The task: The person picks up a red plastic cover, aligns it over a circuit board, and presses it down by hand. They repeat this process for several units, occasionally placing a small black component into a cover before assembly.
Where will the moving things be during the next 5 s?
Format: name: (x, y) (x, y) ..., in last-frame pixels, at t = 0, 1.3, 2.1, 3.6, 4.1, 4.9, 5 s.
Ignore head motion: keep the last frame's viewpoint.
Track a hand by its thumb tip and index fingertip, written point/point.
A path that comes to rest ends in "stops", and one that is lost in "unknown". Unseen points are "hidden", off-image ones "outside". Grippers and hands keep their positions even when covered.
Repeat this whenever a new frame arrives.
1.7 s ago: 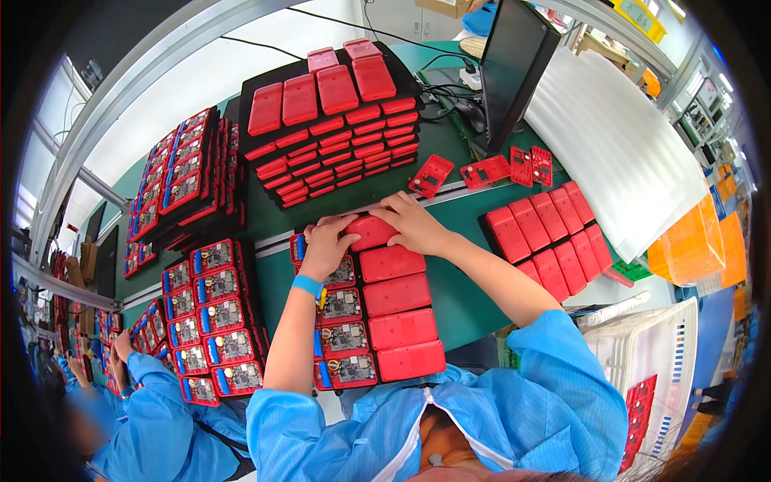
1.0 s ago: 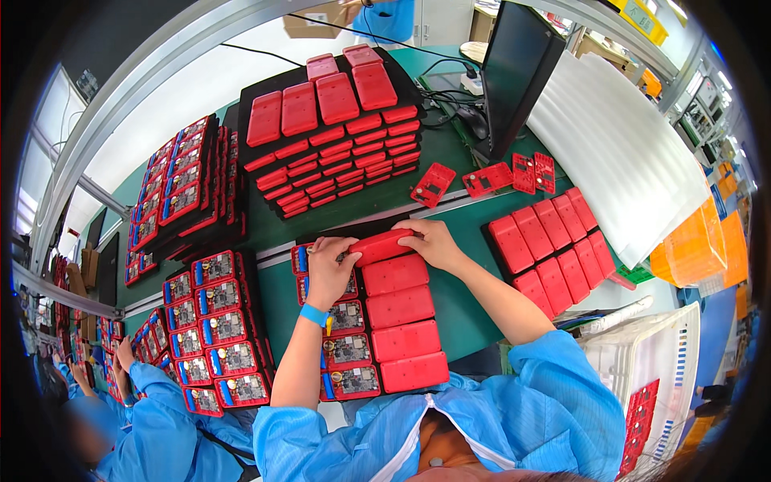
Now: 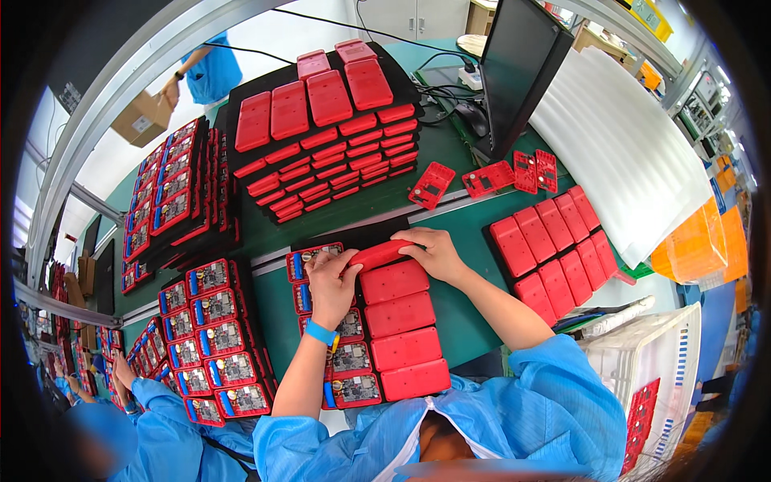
red plastic back cover: (381, 257) (366, 250) (367, 248) (378, 252) (372, 249) (368, 217) (373, 210)
left hand: (360, 266)/(355, 251) (342, 240)/(351, 237) (359, 259)/(352, 242) (367, 269)/(358, 243) (368, 274)/(359, 235) (360, 267)/(342, 209) (361, 266)/(345, 211)
right hand: (402, 251)/(395, 236) (388, 261)/(374, 241) (384, 255)/(379, 236) (380, 259)/(373, 239) (381, 260)/(377, 243) (376, 224)/(362, 208) (382, 219)/(370, 203)

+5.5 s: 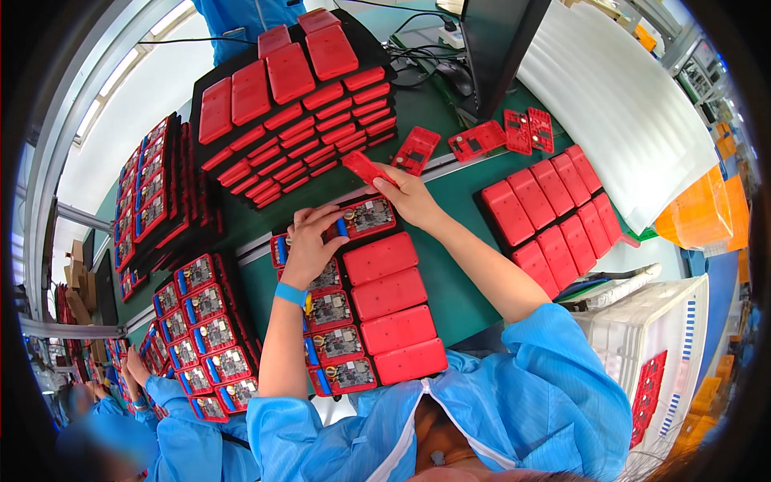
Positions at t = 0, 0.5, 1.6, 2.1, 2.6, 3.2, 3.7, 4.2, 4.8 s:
red plastic back cover: (369, 172) (363, 179) (358, 182) stops
right hand: (374, 181)/(367, 163) (369, 190)/(363, 174) (363, 191)/(359, 178) stops

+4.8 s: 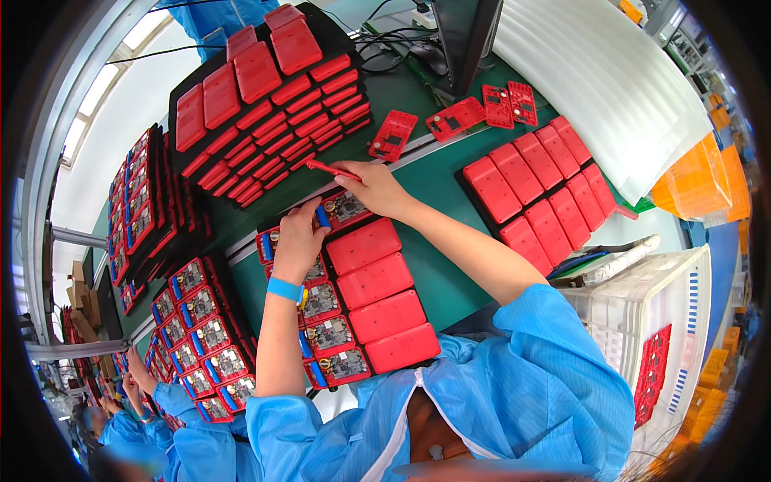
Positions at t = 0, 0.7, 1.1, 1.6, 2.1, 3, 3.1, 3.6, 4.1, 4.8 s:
red plastic back cover: (334, 171) (333, 173) (332, 175) (320, 190) (317, 192) (315, 188) (314, 189) (319, 190) (315, 191) (339, 169)
left hand: (325, 229)/(318, 197) (328, 226)/(326, 189) (326, 228)/(323, 189) (328, 229)/(318, 200) (325, 229)/(318, 206) (323, 229)/(315, 205) (324, 227)/(315, 205) (323, 226)/(314, 204) (323, 228)/(310, 210) (329, 230)/(318, 208)
right hand: (337, 178)/(334, 165) (337, 181)/(333, 166) (335, 193)/(332, 167) (338, 220)/(312, 174) (337, 217)/(305, 176) (338, 220)/(305, 175) (340, 219)/(303, 175) (339, 220)/(309, 171) (337, 223)/(300, 180) (336, 210)/(343, 148)

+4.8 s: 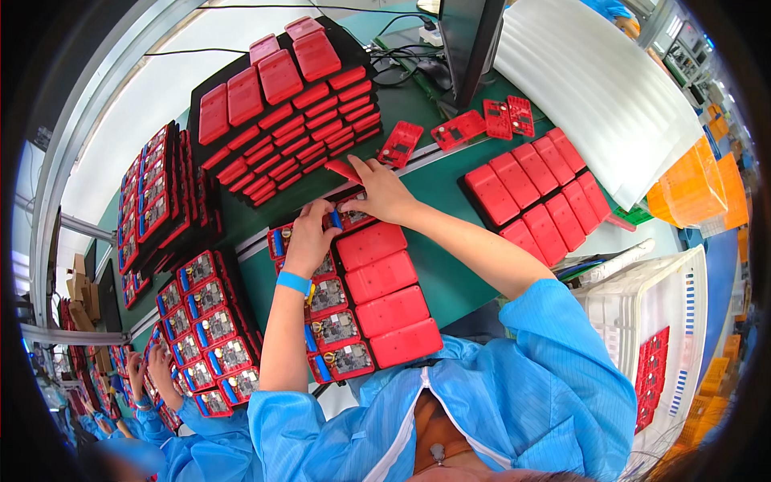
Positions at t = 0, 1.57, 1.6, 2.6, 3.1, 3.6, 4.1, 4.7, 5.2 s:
red plastic back cover: (349, 174) (351, 214) (351, 214) (351, 212) (354, 209) (351, 210) (360, 219) (361, 215) (353, 208)
left hand: (337, 231)/(329, 209) (313, 224)/(310, 200) (314, 224)/(311, 200) (334, 223)/(332, 202) (337, 224)/(328, 201) (335, 226)/(321, 209) (336, 231)/(333, 215) (336, 224)/(332, 211) (323, 215)/(322, 201)
right hand: (345, 212)/(354, 154) (356, 230)/(341, 215) (357, 230)/(341, 215) (365, 221)/(355, 191) (369, 207)/(377, 180) (367, 208)/(377, 182) (381, 216)/(377, 199) (381, 207)/(377, 194) (370, 195)/(369, 184)

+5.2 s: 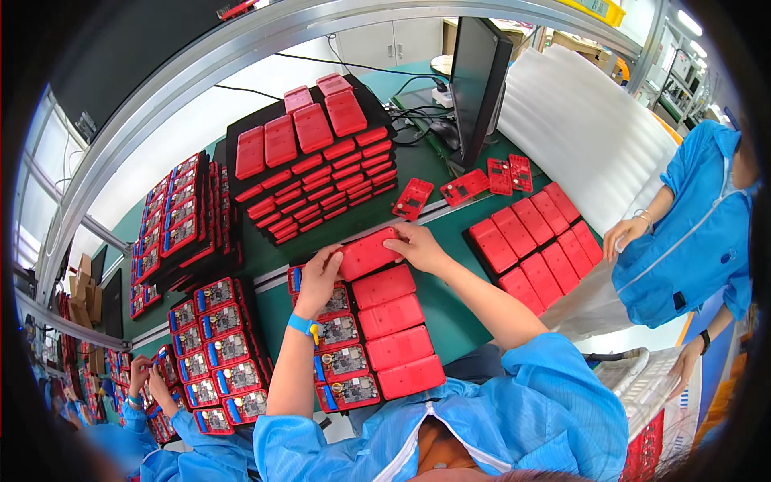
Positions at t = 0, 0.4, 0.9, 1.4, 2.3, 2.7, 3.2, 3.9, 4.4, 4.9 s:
red plastic back cover: (370, 253) (369, 255) (363, 255) (359, 257) (360, 265) (362, 250) (359, 253) (387, 281) (382, 284) (373, 272)
red housing with circuit board and blue battery: (370, 254) (369, 258) (365, 263) (359, 262) (358, 262) (360, 245) (357, 248) (373, 282) (368, 287) (364, 272)
left hand: (343, 257)/(342, 245) (346, 265)/(344, 244) (337, 257)/(345, 243) (348, 262)/(351, 249) (351, 273)/(347, 257) (343, 265)/(338, 252) (332, 272)/(327, 253) (379, 307)/(353, 275) (375, 307)/(361, 280) (346, 291)/(341, 267)
right hand: (387, 242)/(386, 233) (387, 253)/(385, 242) (380, 254)/(376, 227) (375, 263)/(367, 247) (376, 268)/(368, 252) (376, 254)/(370, 232) (384, 252)/(379, 235) (397, 268)/(382, 262) (408, 272)/(388, 264) (403, 270)/(394, 254)

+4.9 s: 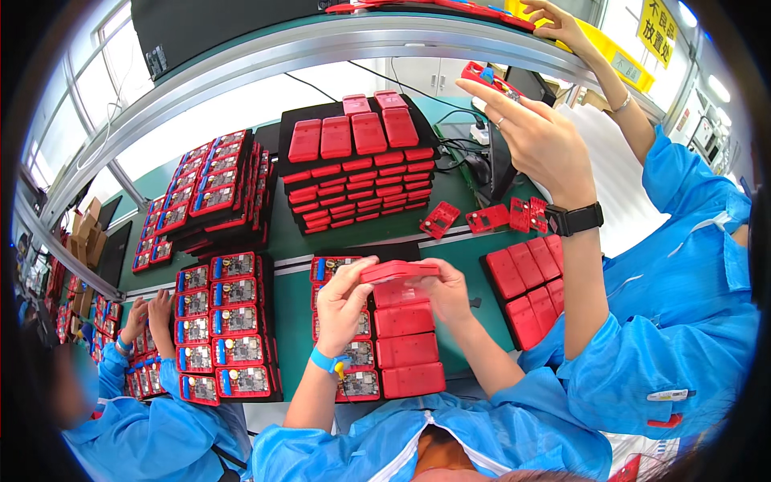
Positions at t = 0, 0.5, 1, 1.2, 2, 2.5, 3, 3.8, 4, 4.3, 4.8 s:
red plastic back cover: (399, 274) (383, 291) (388, 283) (384, 288) (390, 282) (383, 293) (386, 277) (388, 294) (392, 279) (389, 275) (403, 256)
red housing with circuit board and blue battery: (399, 268) (383, 291) (387, 279) (383, 284) (390, 277) (382, 290) (386, 278) (387, 290) (392, 280) (388, 279) (402, 266)
left hand: (373, 285)/(374, 262) (351, 287)/(350, 264) (367, 290)/(366, 266) (372, 296)/(374, 277) (358, 295)/(356, 276) (368, 305)/(368, 286) (349, 279)/(351, 268) (378, 305)/(376, 286) (359, 279)/(357, 266) (355, 262)/(363, 255) (368, 270)/(371, 257)
right hand: (424, 279)/(419, 262) (425, 297)/(411, 289) (387, 296)/(385, 263) (383, 295)/(385, 273) (404, 284)/(403, 267) (393, 297)/(394, 277) (402, 305)/(393, 271) (387, 306)/(389, 281) (400, 302)/(398, 256) (410, 287)/(396, 264) (410, 268)/(406, 256)

